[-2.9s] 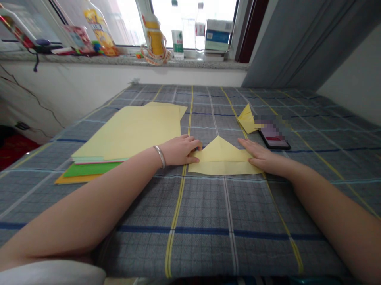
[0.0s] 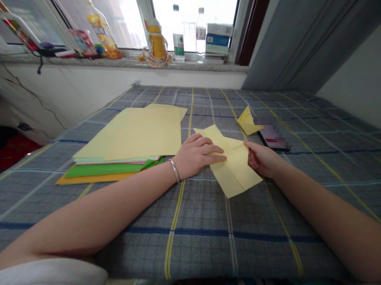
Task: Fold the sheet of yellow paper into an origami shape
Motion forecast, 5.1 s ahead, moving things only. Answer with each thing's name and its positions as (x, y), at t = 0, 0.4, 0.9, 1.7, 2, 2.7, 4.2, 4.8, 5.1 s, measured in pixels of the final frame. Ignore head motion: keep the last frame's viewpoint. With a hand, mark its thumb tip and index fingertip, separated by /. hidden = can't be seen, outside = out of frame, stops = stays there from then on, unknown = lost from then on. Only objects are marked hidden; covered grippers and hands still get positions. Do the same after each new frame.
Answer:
yellow paper folded into a hat shape: (231, 160) (230, 135) (228, 139) (230, 148) (230, 138) (223, 156) (220, 156) (221, 153) (222, 150)
left hand: (215, 158)/(226, 158) (216, 163)/(225, 150) (206, 151)/(218, 147) (206, 149)/(209, 149) (203, 138)/(198, 144) (200, 147)/(196, 154) (215, 171)/(220, 159) (218, 172)/(219, 163) (214, 161)/(212, 163)
right hand: (241, 143)/(243, 150) (241, 145)/(248, 144) (244, 151)/(235, 139) (247, 146)/(248, 145) (250, 139)/(253, 137) (244, 150)/(245, 150) (230, 177)/(222, 162) (231, 168)/(228, 170) (234, 159)/(236, 161)

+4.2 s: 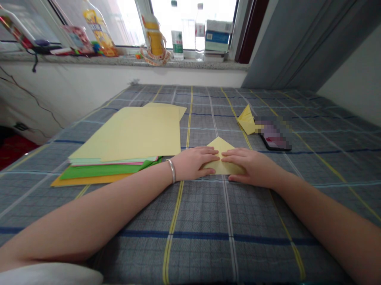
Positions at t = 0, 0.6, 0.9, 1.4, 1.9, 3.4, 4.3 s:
left hand: (215, 172)/(220, 159) (217, 173)/(219, 164) (214, 161)/(211, 163) (210, 157)/(205, 162) (206, 152)/(206, 151) (207, 153)/(206, 152) (201, 152)/(197, 150)
right hand: (230, 178)/(222, 162) (231, 169)/(228, 170) (234, 160)/(236, 162) (241, 158)/(241, 160) (237, 151)/(239, 154) (222, 154)/(224, 153) (223, 153)/(225, 152)

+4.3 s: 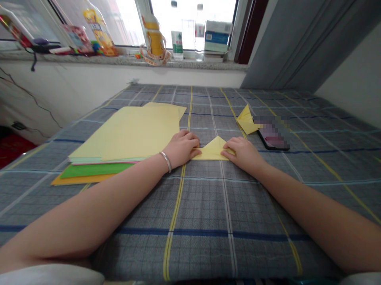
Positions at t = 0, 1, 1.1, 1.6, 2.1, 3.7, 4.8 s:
left hand: (200, 151)/(197, 149) (218, 170)/(226, 161) (218, 171)/(227, 159) (219, 173)/(228, 159) (220, 175)/(227, 159) (219, 174)/(226, 160) (208, 166)/(216, 164)
right hand: (222, 152)/(224, 151) (241, 151)/(242, 152) (244, 152)/(248, 154) (245, 155)/(252, 156) (234, 161)/(231, 162) (261, 163)/(261, 167) (229, 159)/(230, 159)

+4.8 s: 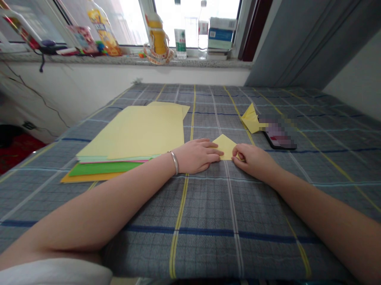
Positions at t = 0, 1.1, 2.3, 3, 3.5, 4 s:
right hand: (234, 158)/(235, 158) (235, 158)/(236, 158) (248, 159)/(258, 156) (256, 161)/(264, 157) (261, 155)/(263, 158) (256, 151)/(259, 151)

